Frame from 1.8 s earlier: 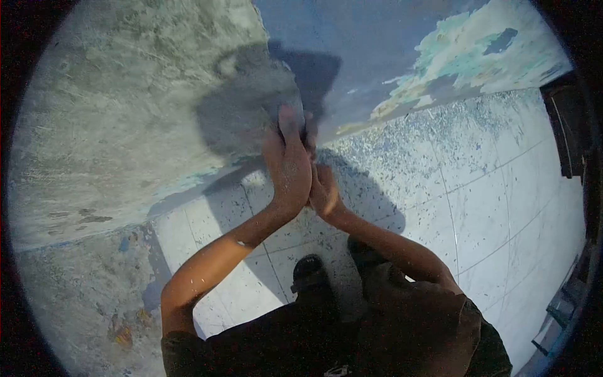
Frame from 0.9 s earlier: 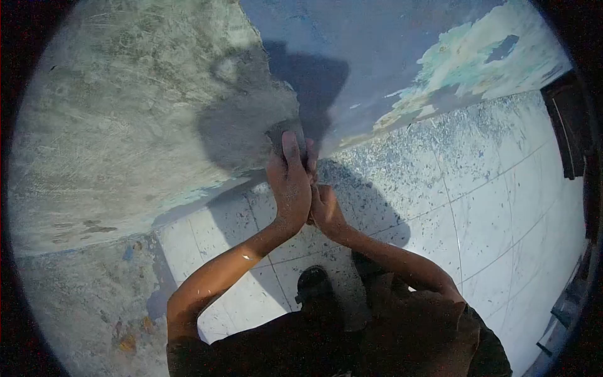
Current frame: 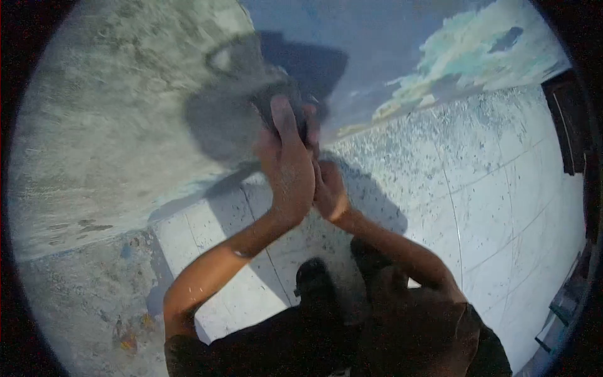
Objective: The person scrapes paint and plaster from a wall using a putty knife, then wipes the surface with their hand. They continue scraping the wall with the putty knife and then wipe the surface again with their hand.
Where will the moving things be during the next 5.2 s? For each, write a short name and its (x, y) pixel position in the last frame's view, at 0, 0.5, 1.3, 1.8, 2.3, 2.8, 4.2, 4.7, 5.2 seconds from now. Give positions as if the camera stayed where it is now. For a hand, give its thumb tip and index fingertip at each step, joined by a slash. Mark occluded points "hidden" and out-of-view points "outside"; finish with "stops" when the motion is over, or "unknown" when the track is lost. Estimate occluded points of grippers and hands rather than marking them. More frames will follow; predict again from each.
metal putty knife with black handle: (300, 130) (303, 135) (312, 142) (309, 130) (314, 132) (313, 132) (316, 129) (317, 133) (318, 136)
left hand: (285, 115)/(309, 136) (280, 114)/(315, 132) (268, 112)/(315, 126) (274, 105)/(319, 116) (285, 106)/(326, 101) (283, 103)/(327, 100) (280, 96)/(327, 99) (280, 94)/(327, 97) (283, 104)/(326, 109)
right hand: (306, 165)/(303, 193) (316, 168)/(318, 187) (317, 156)/(333, 196) (316, 146)/(330, 182) (328, 133)/(350, 181) (330, 132)/(353, 181) (333, 132)/(350, 183) (332, 138)/(346, 188) (337, 137)/(353, 191)

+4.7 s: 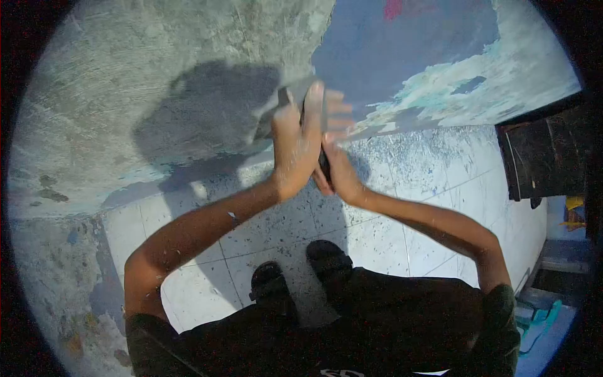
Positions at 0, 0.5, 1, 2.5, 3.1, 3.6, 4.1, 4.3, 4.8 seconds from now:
metal putty knife with black handle: (321, 127) (319, 130) (318, 119) (315, 110) (312, 115) (307, 114) (305, 120) (310, 111) (323, 92)
left hand: (316, 86)/(337, 101) (312, 95)/(332, 110) (310, 78)/(333, 97) (305, 68)/(338, 83) (315, 81)/(335, 95) (309, 82)/(325, 90) (308, 81)/(328, 92) (318, 66)/(334, 75) (329, 72)/(342, 76)
right hand: (328, 135)/(329, 181) (330, 136)/(334, 184) (327, 126)/(330, 175) (322, 130)/(312, 181) (305, 134)/(290, 159) (306, 136)/(298, 176) (307, 137)/(291, 167) (303, 139)/(294, 171) (312, 131)/(298, 168)

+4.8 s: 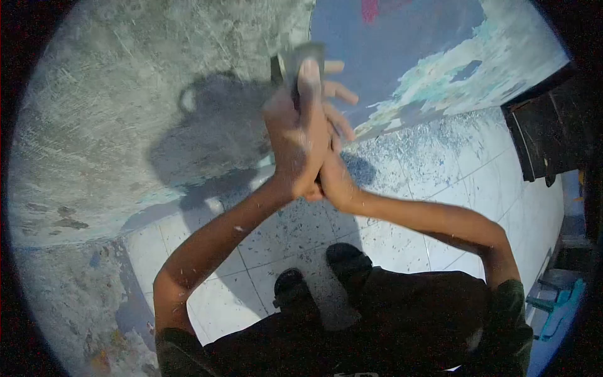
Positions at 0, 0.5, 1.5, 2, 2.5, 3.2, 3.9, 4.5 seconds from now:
metal putty knife with black handle: (317, 104) (306, 131) (314, 112) (313, 128) (311, 129) stops
left hand: (314, 88)/(332, 85) (306, 104)/(318, 105) (298, 92)/(325, 92) (297, 99)/(323, 104) (296, 98)/(323, 104) (299, 101)/(326, 109) (298, 97)/(326, 103) (302, 97)/(326, 104)
right hand: (312, 142)/(304, 179) (310, 152)/(308, 194) (312, 132)/(302, 155) (315, 142)/(304, 164) (313, 140)/(304, 170) (313, 158)/(311, 186) (316, 144)/(313, 184) (313, 146)/(313, 187)

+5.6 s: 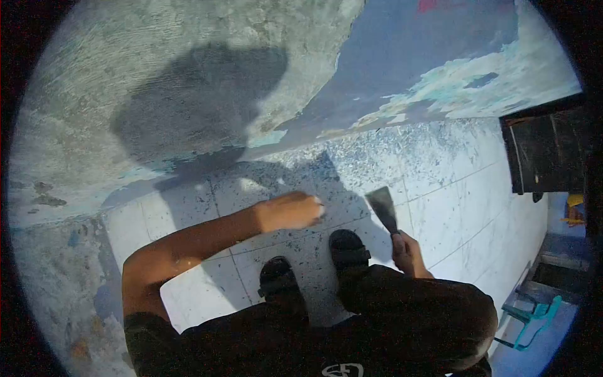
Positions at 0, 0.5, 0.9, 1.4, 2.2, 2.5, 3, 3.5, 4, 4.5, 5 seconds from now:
metal putty knife with black handle: (386, 214) (266, 198) (292, 206) (279, 166) (290, 150) (288, 151) (289, 149) (289, 148) (291, 145) (289, 152) (298, 138)
left hand: (317, 219)/(315, 213) (176, 228)/(180, 226) (156, 277)/(154, 274) (281, 136)/(290, 145) (288, 126)/(300, 138) (287, 127)/(295, 134) (290, 130)/(298, 136) (292, 129)/(299, 137) (291, 127)/(305, 132) (293, 123)/(302, 132) (304, 117)/(312, 124)
right hand: (396, 236)/(390, 242) (282, 221)/(283, 225) (307, 232)/(303, 237) (286, 182)/(288, 210) (294, 171)/(290, 194) (292, 165)/(286, 192) (292, 167)/(288, 191) (292, 164)/(285, 189) (295, 163)/(289, 189) (290, 165)/(286, 189) (295, 158)/(290, 178)

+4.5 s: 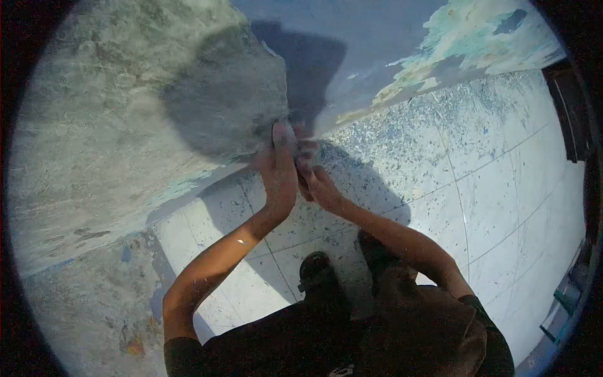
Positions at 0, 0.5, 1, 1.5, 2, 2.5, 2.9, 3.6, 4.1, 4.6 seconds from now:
metal putty knife with black handle: (294, 153) (294, 139) (296, 142) (296, 148) stops
right hand: (302, 165)/(305, 189) (299, 160)/(304, 179) (303, 158)/(305, 187) (302, 163)/(305, 192) (299, 164)/(300, 193) (299, 164)/(300, 191) (297, 166)/(300, 192) (299, 175)/(301, 201) (297, 171)/(291, 189) (298, 168)/(297, 190)

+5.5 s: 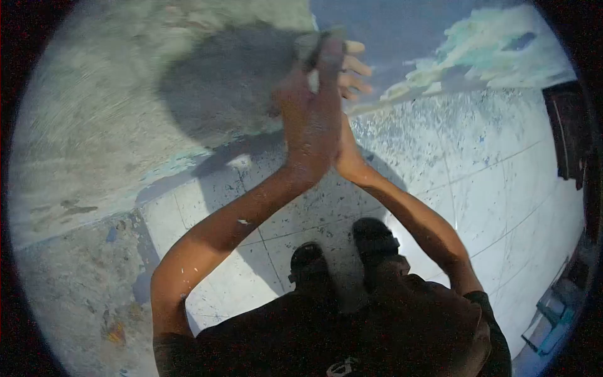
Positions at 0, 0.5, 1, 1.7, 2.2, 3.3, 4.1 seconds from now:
metal putty knife with black handle: (325, 80) (316, 116) (295, 128) (297, 132) (298, 128) (308, 111) (301, 124)
left hand: (338, 61)/(348, 69) (303, 95)/(327, 103) (298, 114)/(297, 123) (302, 115)/(310, 123) (300, 118)/(304, 129) (312, 110)/(327, 119) (308, 114)/(318, 121)
right hand: (327, 108)/(313, 142) (306, 136)/(307, 161) (300, 152)/(285, 169) (307, 150)/(289, 154) (302, 150)/(298, 134) (303, 140)/(301, 137) (300, 141)/(300, 129)

